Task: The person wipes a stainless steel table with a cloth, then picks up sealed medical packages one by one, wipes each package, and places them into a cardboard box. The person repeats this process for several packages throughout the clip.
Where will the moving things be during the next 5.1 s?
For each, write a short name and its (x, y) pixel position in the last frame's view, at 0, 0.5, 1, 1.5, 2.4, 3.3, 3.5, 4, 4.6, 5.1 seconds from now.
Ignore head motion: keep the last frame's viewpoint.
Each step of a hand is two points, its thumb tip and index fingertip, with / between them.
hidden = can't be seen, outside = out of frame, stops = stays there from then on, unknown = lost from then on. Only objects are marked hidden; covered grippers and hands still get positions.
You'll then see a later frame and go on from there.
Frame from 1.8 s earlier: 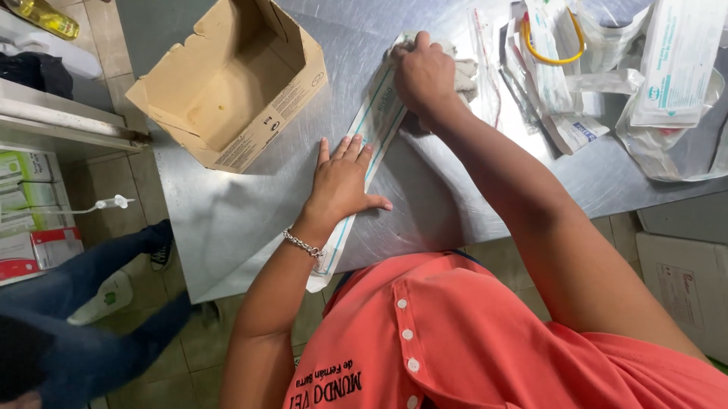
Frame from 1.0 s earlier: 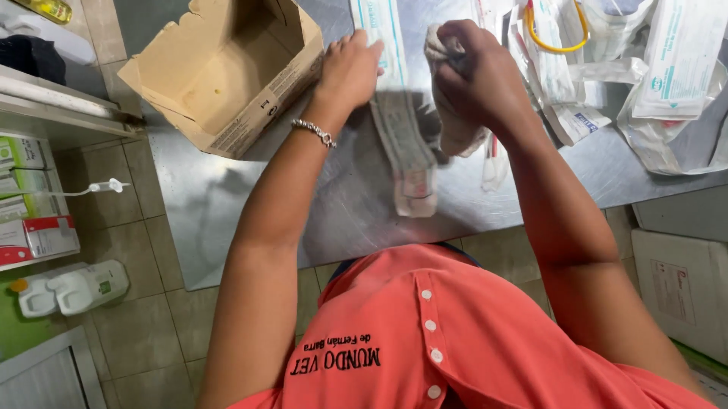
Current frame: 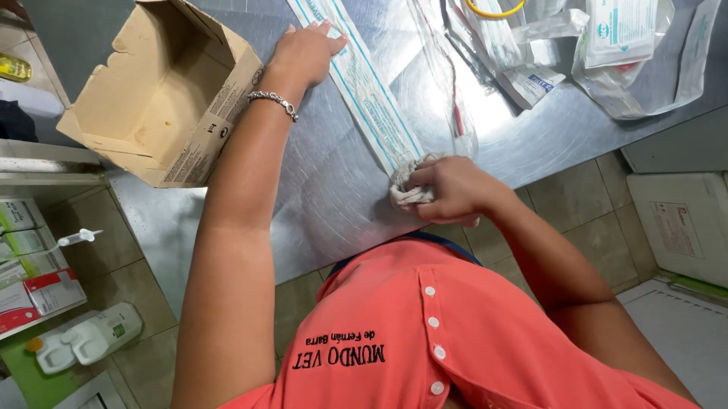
beige cloth: (412, 189) (389, 117) (328, 26) (430, 53) (402, 111) stops
wide teal-striped package with red connector: (364, 91) (356, 48) (371, 72) (36, 267) outside outside (32, 176) (107, 136) (174, 163) (215, 116)
open cardboard box: (165, 97) (165, 97) (165, 97) (165, 97) (165, 97) (165, 97) (165, 97) (146, 90) (210, 111) (183, 91)
left hand: (305, 55)/(345, 37) (416, 206)/(418, 177) (408, 205)/(418, 187) outside (120, 319)/(130, 233) (145, 181)/(99, 166) (197, 153)/(92, 121) (224, 160)/(200, 166) (173, 159)/(176, 159) (143, 127)/(135, 84)
right hand: (419, 210)/(408, 190) (394, 134)/(393, 108) (331, 46)/(335, 18) (413, 48)/(423, 16) (232, 228)/(166, 207) (192, 71)/(179, 74) (188, 72)/(176, 75) (198, 103)/(210, 101) (256, 204)/(250, 175) (411, 75)/(420, 41)

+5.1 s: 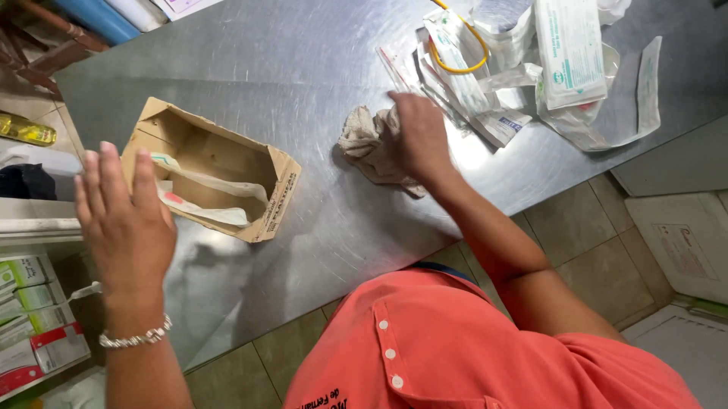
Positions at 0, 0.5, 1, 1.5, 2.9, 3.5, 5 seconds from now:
beige cloth: (371, 145) (371, 145) (358, 139) (530, 59) (398, 36) (390, 72) (397, 56)
clear package with thin red catheter: (396, 74) (423, 107) (408, 96) (408, 96) (353, 122) (355, 117) (353, 111)
left hand: (150, 186)/(145, 151) (246, 215)/(236, 185) (406, 237)/(405, 219) (413, 190)/(413, 177) (385, 208)/(360, 168) (386, 177)/(365, 147) (391, 184)/(365, 143)
right hand: (386, 125)/(389, 97) (438, 142)/(441, 124) (364, 173)/(359, 143) (609, 45)/outside (378, 38)/(379, 38) (370, 83)/(369, 85) (374, 69)/(374, 71)

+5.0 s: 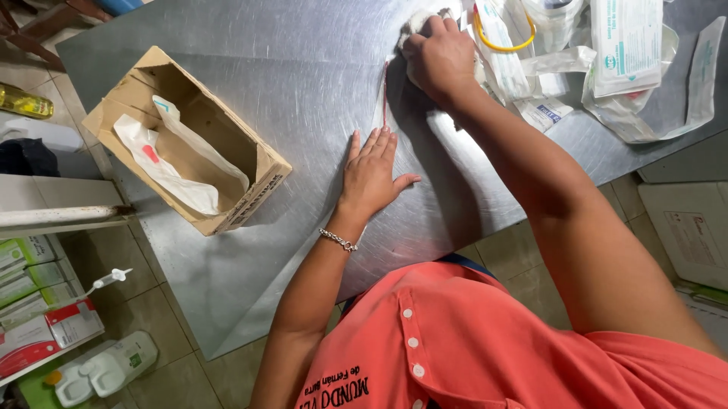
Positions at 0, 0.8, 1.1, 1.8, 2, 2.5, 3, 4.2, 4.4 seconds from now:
beige cloth: (430, 40) (429, 57) (415, 72) (435, 59) (425, 67) (414, 51) (403, 48) (446, 60) (440, 75)
clear package with thin red catheter: (384, 102) (385, 105) (382, 106) (384, 107) (385, 110) (384, 106) (386, 105) (387, 143) (387, 152)
left hand: (420, 180)/(393, 136) (420, 182)/(392, 137) (421, 182)/(393, 136) (421, 184)/(393, 135) (422, 184)/(393, 137) (422, 184)/(394, 136) (421, 185)/(393, 137) (369, 226)/(365, 219) (365, 233)/(364, 230)
right hand: (406, 55)/(405, 56) (410, 71)/(411, 72) (402, 88)/(402, 89) (415, 75)/(412, 74) (410, 79)/(407, 76) (399, 71)/(397, 71) (387, 67)/(384, 67) (428, 66)/(428, 65) (434, 66)/(427, 65)

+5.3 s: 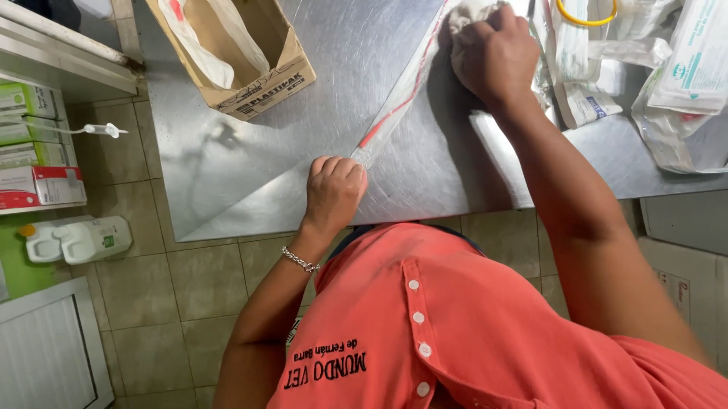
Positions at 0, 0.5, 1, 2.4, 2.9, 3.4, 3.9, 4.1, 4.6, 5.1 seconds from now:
beige cloth: (472, 40) (489, 65) (362, 122) (495, 47) stops
clear package with thin red catheter: (404, 91) (384, 91) (406, 75) (294, 120) (284, 164) (232, 55) outside (190, 7) (211, 23) (222, 25)
left hand: (358, 169)/(355, 181) (314, 148)/(315, 151) (327, 170)/(325, 155) (286, 177)/(252, 138) (265, 138)/(272, 130) (218, 103)/(191, 66) (162, 150)/(175, 137) (159, 161)/(171, 148) (176, 154)/(187, 142) (198, 159)/(207, 147)
right hand: (456, 38)/(465, 42) (489, 77)/(489, 64) (356, 144)/(354, 126) (314, 110)/(303, 111) (287, 115)/(293, 96) (267, 92)/(256, 45) (195, 5)/outside (208, 32)/(208, 14) (251, 33)/(241, 32) (243, 31)/(251, 47)

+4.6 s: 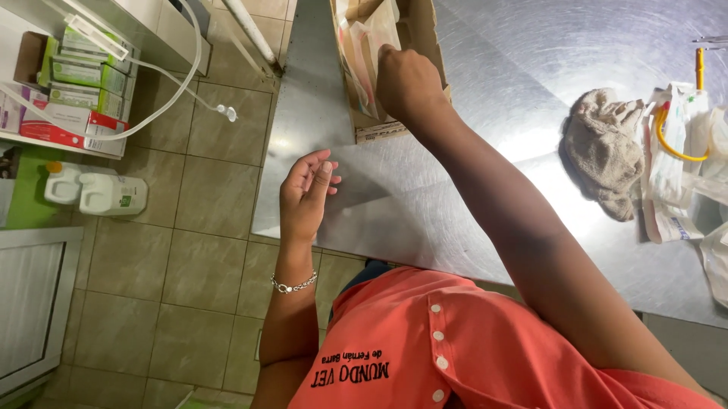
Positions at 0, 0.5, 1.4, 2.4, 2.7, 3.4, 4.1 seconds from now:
beige cloth: (603, 150) (603, 150) (616, 131) (610, 213) (608, 215) (601, 236) (601, 236)
clear package with thin red catheter: (366, 57) (376, 62) stops
yellow rubber catheter: (675, 152) (675, 152) (675, 152) (708, 140) outside outside outside
left hand: (327, 164)/(330, 154) (341, 173)/(343, 163) (438, 176)/(434, 169) (693, 120)/(692, 129) outside (709, 37)/(710, 42) (368, 55)/(377, 44)
right hand: (405, 77)/(393, 74) (399, 74)/(398, 88) (586, 154)/(621, 131) (610, 235)/(627, 218) (613, 236)/(624, 218) (604, 166)/(603, 143) (436, 47)/(432, 46)

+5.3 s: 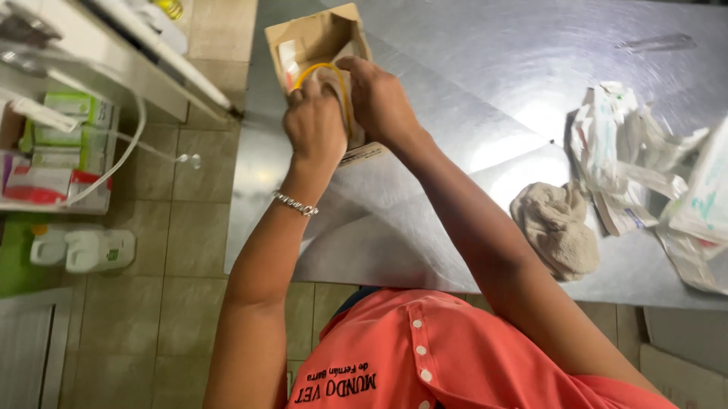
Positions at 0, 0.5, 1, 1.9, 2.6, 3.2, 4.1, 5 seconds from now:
beige cloth: (555, 227) (577, 227) (595, 226) (571, 210) (492, 193) (495, 132) (500, 139) (549, 147)
yellow rubber catheter: (324, 68) (331, 97) stops
long narrow package with green connector: (609, 159) (609, 159) (606, 153) (490, 142) (440, 181) (420, 195) (424, 188) (429, 167)
left hand: (329, 98)/(325, 83) (531, 157)/(532, 138) (600, 183)/(616, 166) (543, 155)/(541, 161) (437, 208)/(437, 215) (415, 216)/(422, 208) (449, 222)/(444, 188) (420, 203)/(424, 188)
right hand: (358, 83)/(345, 64) (534, 212)/(551, 191) (550, 232)/(570, 219) (551, 226)/(566, 207) (492, 207)/(496, 182) (498, 139)/(488, 134) (485, 144)/(482, 138) (560, 128)/(559, 109)

